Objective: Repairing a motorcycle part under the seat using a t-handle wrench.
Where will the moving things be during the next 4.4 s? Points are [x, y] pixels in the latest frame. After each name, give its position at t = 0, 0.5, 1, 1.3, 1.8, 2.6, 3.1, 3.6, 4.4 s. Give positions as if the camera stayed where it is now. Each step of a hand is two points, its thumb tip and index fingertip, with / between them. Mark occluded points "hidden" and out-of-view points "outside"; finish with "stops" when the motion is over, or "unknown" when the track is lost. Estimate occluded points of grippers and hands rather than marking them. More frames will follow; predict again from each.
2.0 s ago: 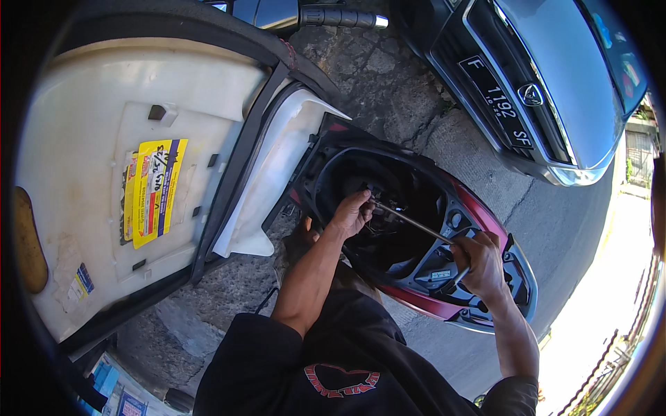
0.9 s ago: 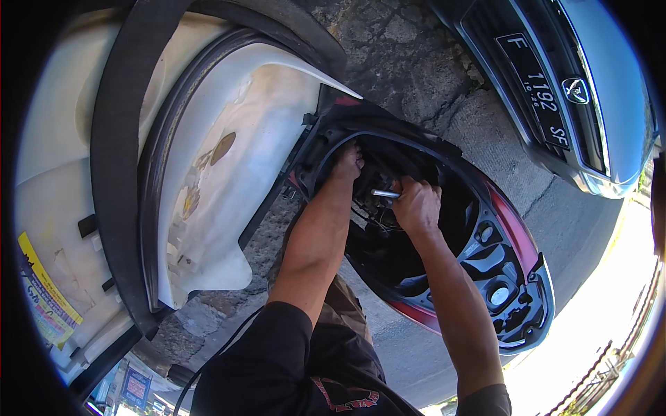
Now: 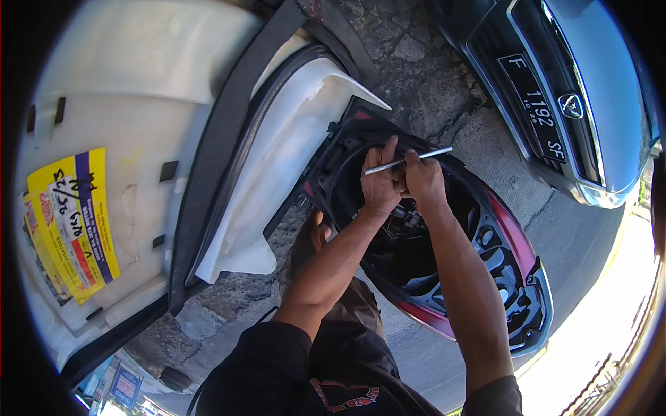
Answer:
metal T-handle wrench: [404, 163] [399, 162] [401, 163] [396, 167] [389, 159] [404, 163] [403, 164] [398, 164] [411, 159]
left hand: [407, 166]/[398, 148] [403, 154]/[395, 147] [401, 153]/[395, 144] [399, 155]/[393, 147] [393, 155]/[387, 150] [402, 159]/[396, 157] [399, 156]/[391, 155] [395, 157]/[389, 155] [408, 162]/[400, 156]
right hand: [407, 152]/[405, 169] [400, 184]/[393, 180] [401, 183]/[405, 181] [399, 165]/[404, 160] [387, 160]/[408, 155] [408, 155]/[425, 157] [405, 159]/[421, 158] [398, 168]/[416, 167] [424, 154]/[416, 172]

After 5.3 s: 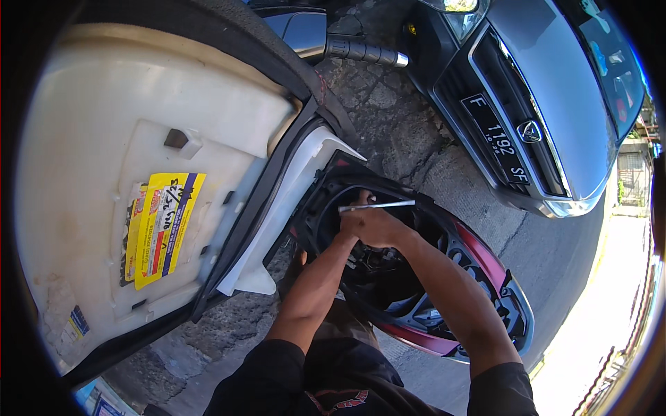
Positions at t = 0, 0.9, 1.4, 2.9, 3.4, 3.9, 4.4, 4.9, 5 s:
metal T-handle wrench: [376, 206] [368, 205] [369, 188] [394, 280] [390, 291] [389, 289] [378, 241] [378, 228] [346, 220]
left hand: [374, 199]/[370, 193] [376, 207]/[367, 192] [369, 204]/[364, 196] [334, 229]/[337, 222] [343, 230]/[348, 226] [347, 229]/[350, 230] [310, 225]/[314, 221] [330, 226]/[332, 225] [297, 220]/[299, 219]
right hand: [363, 219]/[365, 215] [369, 213]/[367, 211] [368, 192]/[386, 194] [408, 303]/[407, 287] [415, 322]/[412, 306] [409, 317]/[408, 301] [377, 246]/[374, 242] [374, 231]/[372, 230] [343, 224]/[341, 222]

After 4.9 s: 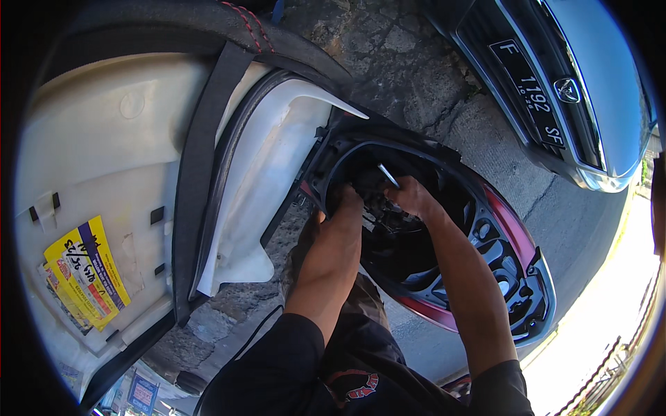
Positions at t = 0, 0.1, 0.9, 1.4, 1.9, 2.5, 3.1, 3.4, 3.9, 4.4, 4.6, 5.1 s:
metal T-handle wrench: [392, 184] [355, 177] [349, 213] [343, 216] [341, 217] [334, 215] [317, 206] [339, 215] [351, 215] [349, 210] [344, 217] [337, 221]
left hand: [341, 182]/[343, 180] [304, 179]/[306, 178] [340, 216]/[331, 198] [342, 205]/[337, 198] [341, 204]/[337, 196] [342, 204]/[338, 196] [343, 206]/[338, 199] [342, 206]/[337, 198] [342, 206]/[338, 200] [341, 210]/[337, 200] stops
right hand: [385, 192]/[384, 189] [348, 187]/[347, 183] [349, 202]/[350, 225] [350, 224]/[356, 217] [347, 242]/[354, 237] [348, 226]/[351, 213] [329, 233]/[330, 222] [355, 242]/[356, 232] [369, 229]/[370, 220] [344, 241]/[338, 228] [355, 225]/[356, 217] [332, 223]/[336, 212]

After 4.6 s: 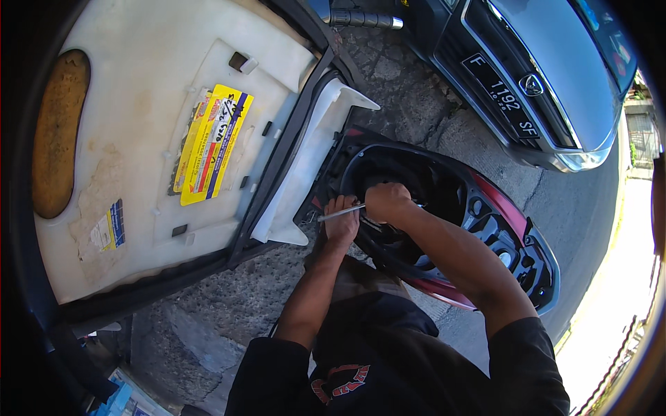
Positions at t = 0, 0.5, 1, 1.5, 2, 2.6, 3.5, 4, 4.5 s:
metal T-handle wrench: [360, 208] [355, 209] [347, 209] [348, 206] [343, 211] [466, 288] [152, 370] [214, 402] [242, 400]
left hand: [356, 208]/[353, 199] [354, 210]/[350, 202] [356, 210]/[352, 205] [360, 212]/[354, 203] [351, 213]/[346, 206] [263, 214]/[267, 213] [166, 368]/[169, 362] [209, 404]/[211, 397] [240, 407]/[243, 400]
right hand: [371, 213]/[370, 208] [352, 211]/[354, 201] [343, 215]/[356, 202] [340, 203]/[359, 195] [347, 211]/[356, 206] [459, 295]/[459, 296] [136, 379]/[134, 371] unknown

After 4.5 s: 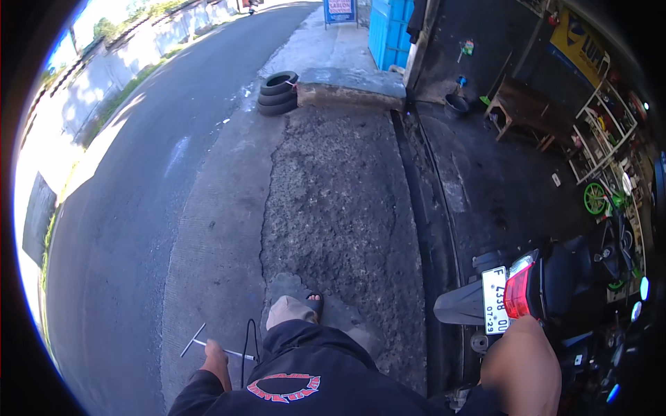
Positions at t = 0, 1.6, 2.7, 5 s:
metal T-handle wrench: [216, 348] hidden hidden [551, 241]
left hand: [210, 333]/[216, 339] [545, 133]/[541, 138] [591, 211]/[589, 210] [587, 253]/[586, 251]

